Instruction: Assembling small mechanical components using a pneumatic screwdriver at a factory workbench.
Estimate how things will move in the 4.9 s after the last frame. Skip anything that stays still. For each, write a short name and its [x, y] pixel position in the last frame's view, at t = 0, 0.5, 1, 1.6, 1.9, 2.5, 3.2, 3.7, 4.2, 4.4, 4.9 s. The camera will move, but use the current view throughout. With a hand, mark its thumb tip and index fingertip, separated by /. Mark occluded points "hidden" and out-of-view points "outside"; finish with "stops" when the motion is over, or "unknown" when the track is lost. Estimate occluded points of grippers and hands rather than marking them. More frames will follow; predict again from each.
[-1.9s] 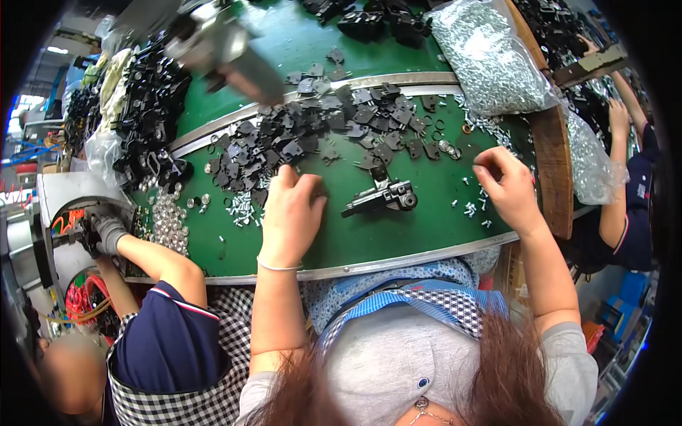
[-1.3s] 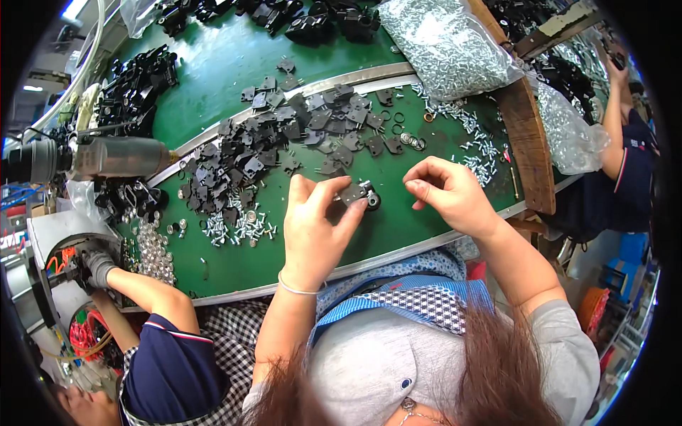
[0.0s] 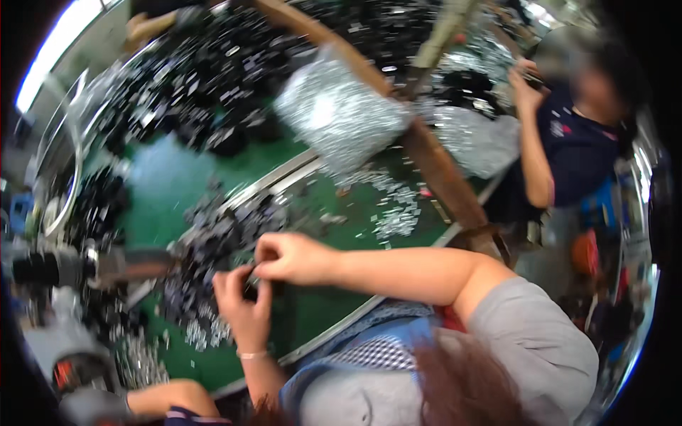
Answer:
pneumatic screwdriver: [98, 266] [98, 266] [98, 266] [187, 156] [203, 160] [236, 168] [240, 176] [306, 122] [267, 76] [102, 219] [102, 219]
black latch assembly: [253, 285] [276, 270] [275, 268] [279, 267] [280, 267] [280, 267] [281, 269] hidden hidden hidden hidden
black latch assembly: hidden hidden hidden hidden hidden hidden hidden hidden hidden [135, 234] [288, 289]
left hand: [265, 278]/[251, 268] [272, 272]/[258, 263] [275, 271]/[261, 263] [274, 270]/[261, 261] [274, 269]/[260, 262] [276, 269]/[262, 263] [276, 271]/[261, 261] [171, 96]/[167, 95] [127, 237]/[116, 227] [135, 239]/[124, 237] [286, 306]/[268, 289]
right hand: [260, 270]/[263, 262] [264, 265]/[272, 258] [268, 265]/[271, 256] [204, 226]/[201, 155] [187, 237]/[182, 190] [216, 248]/[209, 195] [223, 260]/[209, 212] [290, 177]/[284, 121] [255, 138]/[262, 87] [234, 258]/[213, 205] [294, 298]/[278, 274]

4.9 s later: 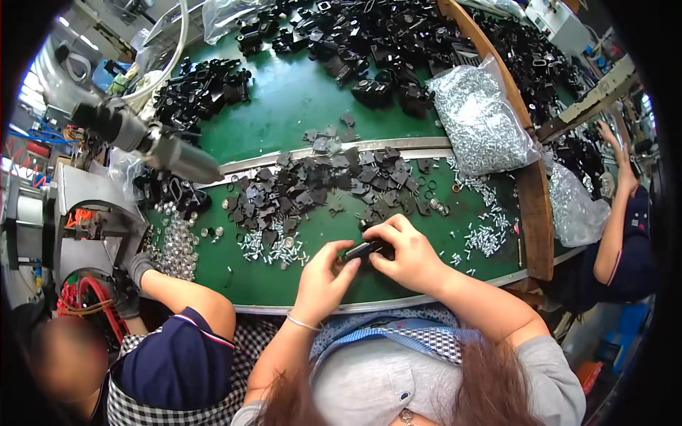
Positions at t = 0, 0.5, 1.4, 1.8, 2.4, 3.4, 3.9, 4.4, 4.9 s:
black latch assembly: [368, 248] [372, 251] [381, 252] [381, 252] [381, 252] [393, 252] [388, 256] stops
small dark cover plate: hidden hidden [332, 210] [322, 237] [323, 231] [392, 249] [388, 251] stops
left hand: [355, 263]/[346, 240] [360, 258]/[358, 236] [339, 215]/[329, 200] [331, 233]/[321, 222] [333, 237]/[320, 224] [390, 256]/[383, 239] stops
right hand: [368, 259]/[365, 231] [387, 259]/[385, 232] [472, 209]/[477, 203] [463, 197]/[465, 192] [469, 192]/[472, 186] [415, 240]/[412, 237] [403, 245]/[402, 242] [406, 244]/[404, 242] [401, 251]/[400, 250]

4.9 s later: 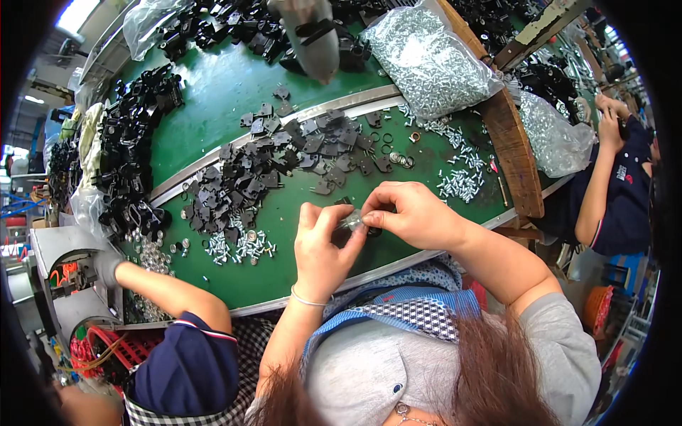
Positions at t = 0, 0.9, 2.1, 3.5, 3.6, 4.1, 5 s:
pneumatic screwdriver: [307, 21] [307, 21] [307, 21] [357, 71] [350, 75] [331, 93] [417, 79]
black latch assembly: [354, 224] [309, 209] [318, 210] [321, 211] [321, 211] [322, 212] [298, 71]
small dark cover plate: [353, 220] [310, 205] [317, 206] [319, 206] [319, 206] [317, 207] hidden
left hand: [359, 226]/[347, 211] [322, 211]/[309, 198] [324, 213]/[311, 198] [322, 214]/[311, 199] [323, 214]/[311, 199] [327, 214]/[312, 198] [280, 62]/[277, 61]
right hand: [368, 219]/[367, 217] [322, 202]/[319, 194] [324, 202]/[321, 191] [281, 157]/[281, 105] [279, 162]/[277, 111] [276, 190]/[266, 145] [372, 119]/[374, 70]

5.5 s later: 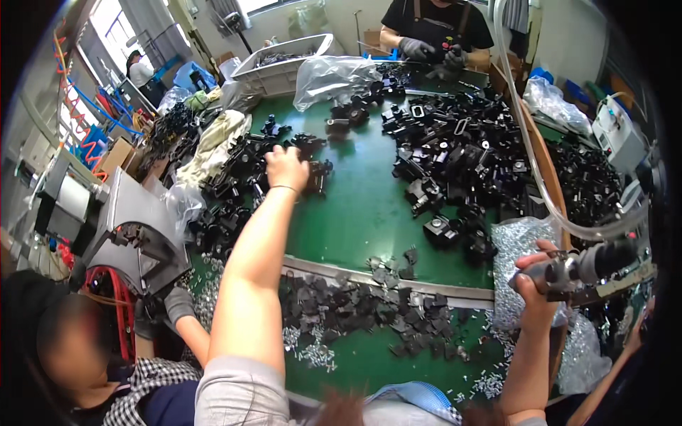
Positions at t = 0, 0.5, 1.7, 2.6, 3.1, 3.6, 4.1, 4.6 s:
pneumatic screwdriver: [570, 272] [563, 274] [569, 272] [568, 281] [544, 265] [546, 256] [530, 235] [408, 220]
black latch assembly: [339, 127] [339, 127] [361, 129] [405, 183] [401, 248] [398, 131] hidden hidden
black latch assembly: hidden hidden hidden [299, 173] [299, 173] [299, 173] [326, 178] [368, 358]
left hand: [311, 162]/[302, 151] [312, 185]/[312, 162] [354, 127]/[361, 120] [396, 152]/[387, 164] [391, 237]/[396, 246] [391, 135]/[393, 123] [321, 194]/[318, 167] [381, 354]/[377, 332]
right hand: [515, 282]/[535, 247] [511, 268]/[536, 230] [527, 270]/[552, 232] [516, 281]/[541, 243] [497, 279]/[518, 239] [494, 269]/[514, 229] [479, 248]/[502, 219] [405, 352]/[432, 313]

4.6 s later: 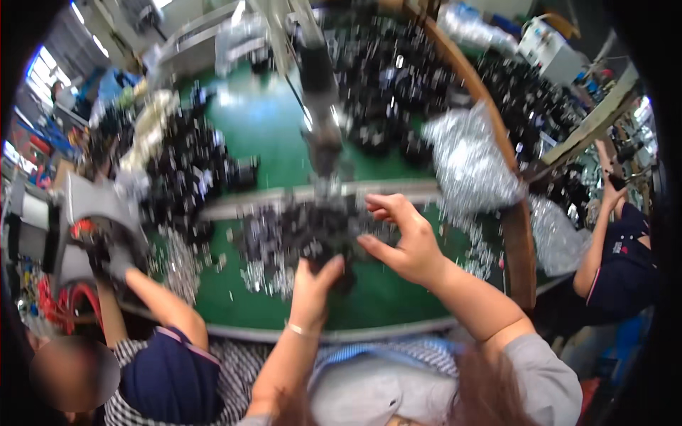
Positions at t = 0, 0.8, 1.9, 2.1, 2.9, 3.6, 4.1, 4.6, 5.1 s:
black latch assembly: [330, 268] [370, 300] [370, 321] stops
black latch assembly: hidden hidden [335, 261] [346, 275] [358, 287] stops
left hand: [342, 261]/[332, 244] [239, 222]/[229, 213] [336, 280]/[319, 247] [335, 289]/[328, 267] [327, 255]/[320, 240] [321, 265]/[326, 252] [335, 261]/[319, 255] [313, 265]/[305, 253] [330, 277]/[319, 266]
right hand: [359, 244]/[371, 199] [390, 308]/[378, 290] [347, 269]/[339, 244] [356, 285]/[351, 264] [447, 248]/[448, 240] [441, 240]/[440, 235] [454, 236]/[454, 233] [447, 239]/[445, 233] [440, 247]/[440, 243]

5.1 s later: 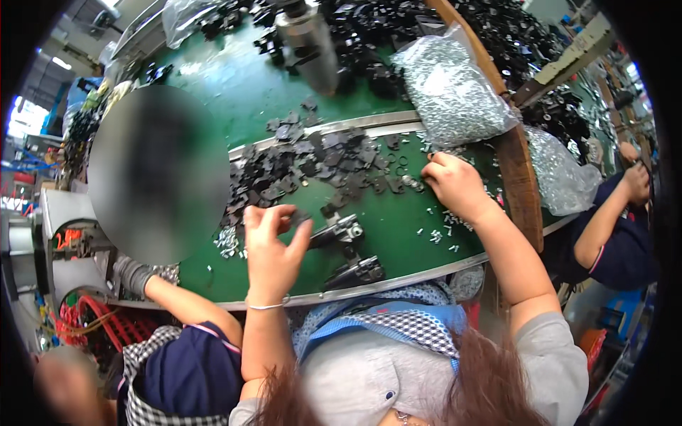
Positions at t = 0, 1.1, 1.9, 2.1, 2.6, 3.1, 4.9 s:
pneumatic screwdriver: [305, 37] [305, 37] [305, 37] [305, 37] [305, 37] [305, 37] [337, 101]
black latch assembly: [337, 231] [341, 227] [336, 209] [336, 209] [338, 208] [332, 202] hidden
small dark cover plate: [297, 217] [341, 219] hidden hidden hidden hidden hidden
left hand: [301, 224]/[287, 212] [349, 229]/[336, 211] [340, 208]/[326, 193] stops
right hand: [428, 178]/[427, 174] [351, 216]/[350, 215] [340, 191]/[343, 188] [344, 191]/[346, 188] [347, 193]/[350, 187] [305, 129]/[307, 87] [295, 169]/[295, 136]

